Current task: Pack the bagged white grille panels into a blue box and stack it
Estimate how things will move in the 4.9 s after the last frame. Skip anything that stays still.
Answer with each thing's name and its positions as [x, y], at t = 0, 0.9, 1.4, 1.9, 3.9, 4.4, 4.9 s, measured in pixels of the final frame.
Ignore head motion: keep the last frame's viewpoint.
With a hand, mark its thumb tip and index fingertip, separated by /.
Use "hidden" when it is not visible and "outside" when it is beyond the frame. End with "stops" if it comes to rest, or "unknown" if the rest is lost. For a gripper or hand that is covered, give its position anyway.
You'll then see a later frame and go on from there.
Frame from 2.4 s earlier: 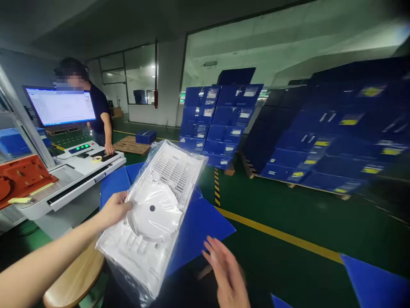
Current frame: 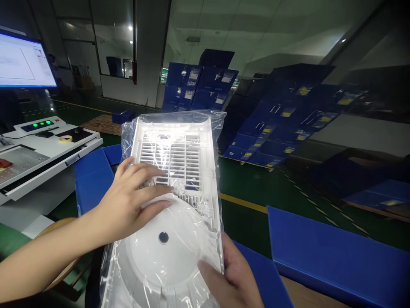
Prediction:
bagged white grille panel: [168, 218] [167, 218] [167, 218] [169, 217] [170, 212] [173, 201] [161, 201]
left hand: [164, 199]/[172, 192] [156, 193]/[165, 192] [159, 193]/[166, 195] [167, 192]/[173, 194] [153, 190]/[153, 175] [156, 193]/[158, 185] [147, 170]/[153, 175]

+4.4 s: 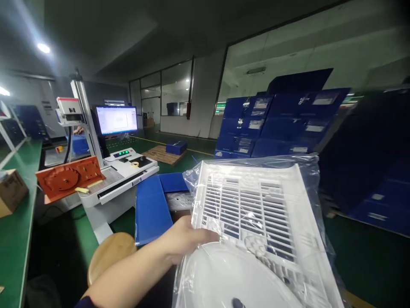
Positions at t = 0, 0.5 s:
bagged white grille panel: [247, 261] [226, 254]
left hand: [223, 239]/[222, 231] [210, 208]/[214, 216]

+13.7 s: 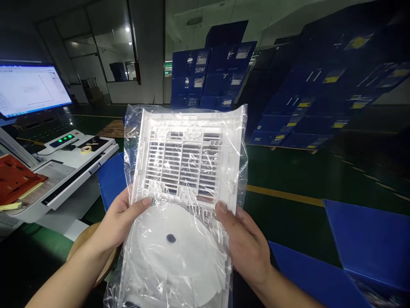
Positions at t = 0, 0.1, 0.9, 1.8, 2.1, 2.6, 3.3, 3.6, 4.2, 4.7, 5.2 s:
bagged white grille panel: [179, 216] [180, 217] [175, 220] [182, 226] [183, 230] [181, 231] [180, 231] [177, 231] [182, 228] stops
left hand: [148, 197]/[152, 186] [149, 199]/[152, 188] [149, 193]/[152, 188] [154, 215]/[155, 202] [153, 221]/[144, 201] [164, 224]/[139, 194] [170, 232]/[126, 184] [170, 230]/[125, 183] [153, 170]/[161, 170] [159, 164]/[161, 157] [163, 176]/[165, 166]
right hand: [218, 200]/[200, 193] [218, 205]/[202, 194] [203, 192]/[196, 188] [216, 217]/[204, 203] [216, 228]/[202, 208] [222, 229]/[201, 202] [217, 231]/[198, 198] [208, 232]/[192, 199] [210, 204]/[190, 181] [225, 183]/[205, 170] [228, 174]/[212, 164]

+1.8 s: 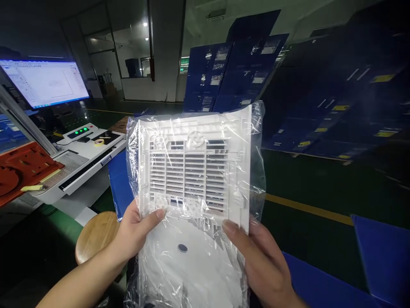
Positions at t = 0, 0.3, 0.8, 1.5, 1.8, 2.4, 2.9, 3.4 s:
left hand: [162, 208]/[163, 196] [162, 213]/[153, 194] [172, 217]/[148, 186] [177, 226]/[137, 175] [177, 224]/[136, 175] [164, 164]/[171, 165] [171, 159]/[173, 153] [175, 171]/[176, 162]
right hand: [227, 216]/[215, 201] [227, 227]/[213, 206] [233, 228]/[212, 200] [227, 230]/[209, 195] [217, 229]/[203, 195] [223, 202]/[202, 179] [240, 182]/[219, 168] [244, 174]/[226, 163]

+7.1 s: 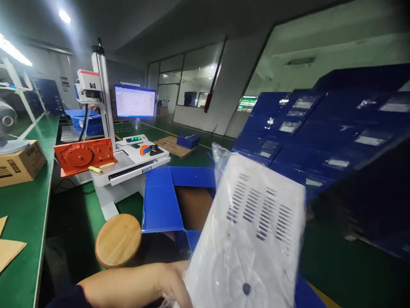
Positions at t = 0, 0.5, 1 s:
bagged white grille panel: [251, 252] outside outside

